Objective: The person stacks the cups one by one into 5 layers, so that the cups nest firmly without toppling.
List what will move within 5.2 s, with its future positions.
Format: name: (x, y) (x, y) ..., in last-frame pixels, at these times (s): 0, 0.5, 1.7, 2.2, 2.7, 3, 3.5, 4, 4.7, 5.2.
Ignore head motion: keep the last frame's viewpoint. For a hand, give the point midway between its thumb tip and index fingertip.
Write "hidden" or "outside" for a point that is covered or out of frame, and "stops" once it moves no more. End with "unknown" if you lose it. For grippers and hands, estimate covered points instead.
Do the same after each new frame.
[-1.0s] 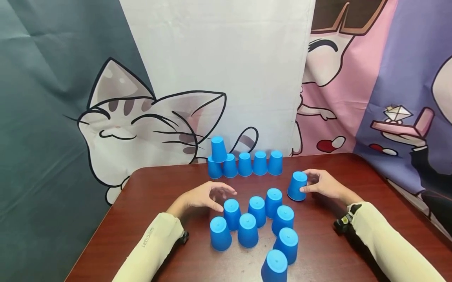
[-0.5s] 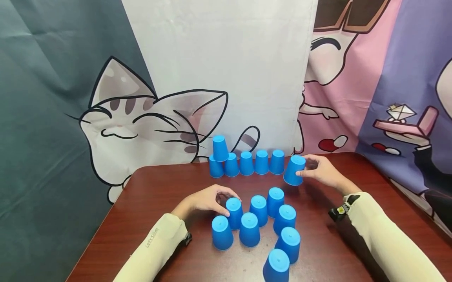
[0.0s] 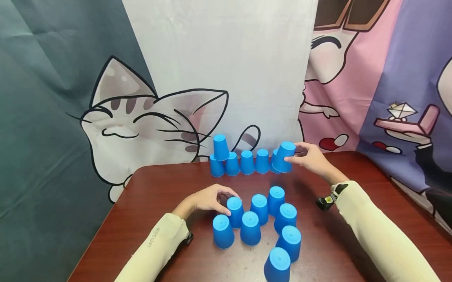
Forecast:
blue plastic cup: (284, 157) (266, 149) (240, 145) stops
blue plastic cup: (235, 211) (235, 212) (234, 212) (235, 211) (234, 211) (235, 211) (238, 204) (245, 196) stops
left hand: (236, 207) (236, 207) (236, 207) (235, 207) (235, 207) (235, 207) (235, 201) (237, 191) (226, 212) (223, 225)
right hand: (287, 153) (269, 146) (242, 142) (241, 142) (245, 142) (252, 147) (261, 167) (256, 179) (246, 188) (246, 191)

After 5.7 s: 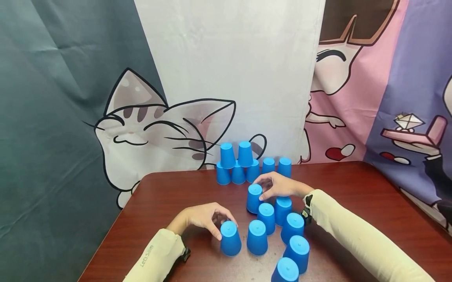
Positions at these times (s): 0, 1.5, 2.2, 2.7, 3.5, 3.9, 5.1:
blue plastic cup: (254, 198) (268, 165) (267, 155) (264, 151) stops
blue plastic cup: (230, 238) (235, 223) (235, 222) (236, 222) (235, 222) (235, 222) (238, 215)
left hand: (230, 232) (234, 217) (234, 217) (234, 217) (234, 217) (234, 218) (236, 210)
right hand: (255, 193) (270, 157) (269, 148) (266, 144) (265, 146) (264, 146) (281, 184)

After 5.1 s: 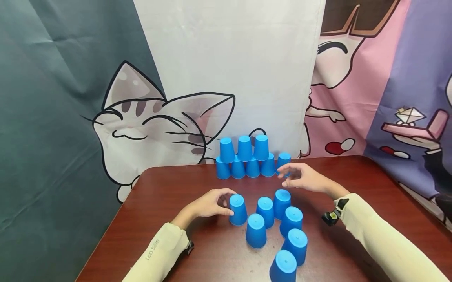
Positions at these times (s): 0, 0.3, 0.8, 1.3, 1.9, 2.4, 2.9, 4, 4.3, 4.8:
blue plastic cup: (282, 204) (282, 204) (282, 204) (286, 195) (290, 173) (287, 158) (283, 152) (279, 147) stops
right hand: (280, 179) (284, 192) (283, 198) (288, 189) (294, 165) (291, 150) (287, 145) (283, 139) (284, 141) (291, 149)

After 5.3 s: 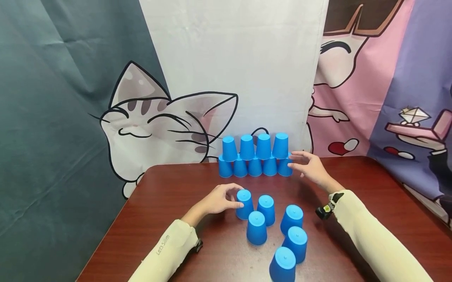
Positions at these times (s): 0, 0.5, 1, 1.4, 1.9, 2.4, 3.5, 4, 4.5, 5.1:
blue plastic cup: (244, 204) (244, 204) (244, 199) (240, 190) (235, 166) (234, 150) (233, 131) stops
left hand: (243, 198) (243, 199) (242, 194) (238, 184) (230, 159) (230, 143) (229, 124) (231, 122) (231, 121) (223, 130)
right hand: (291, 159) (291, 167) (290, 172) (291, 173) (291, 174) (291, 176) (291, 178) stops

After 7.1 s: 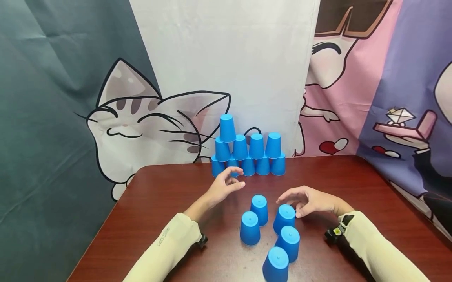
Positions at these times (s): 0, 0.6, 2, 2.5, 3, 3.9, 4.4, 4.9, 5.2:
blue plastic cup: (285, 219) (284, 219) (277, 190) (274, 178) (269, 163) (256, 143) (254, 131) (248, 126) (247, 126)
left hand: (244, 178) (250, 213) (251, 219) stops
right hand: (287, 207) (285, 214) (279, 182) (277, 171) (273, 155) (259, 134) (256, 124) (251, 119) (250, 119)

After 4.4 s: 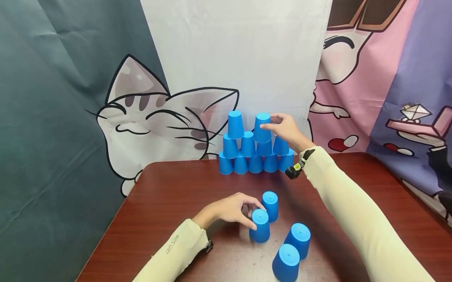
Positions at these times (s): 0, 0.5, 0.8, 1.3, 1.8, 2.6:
blue plastic cup: (263, 128) (256, 123) stops
right hand: (265, 120) (260, 116) (259, 116) (258, 116) (269, 123) (283, 178)

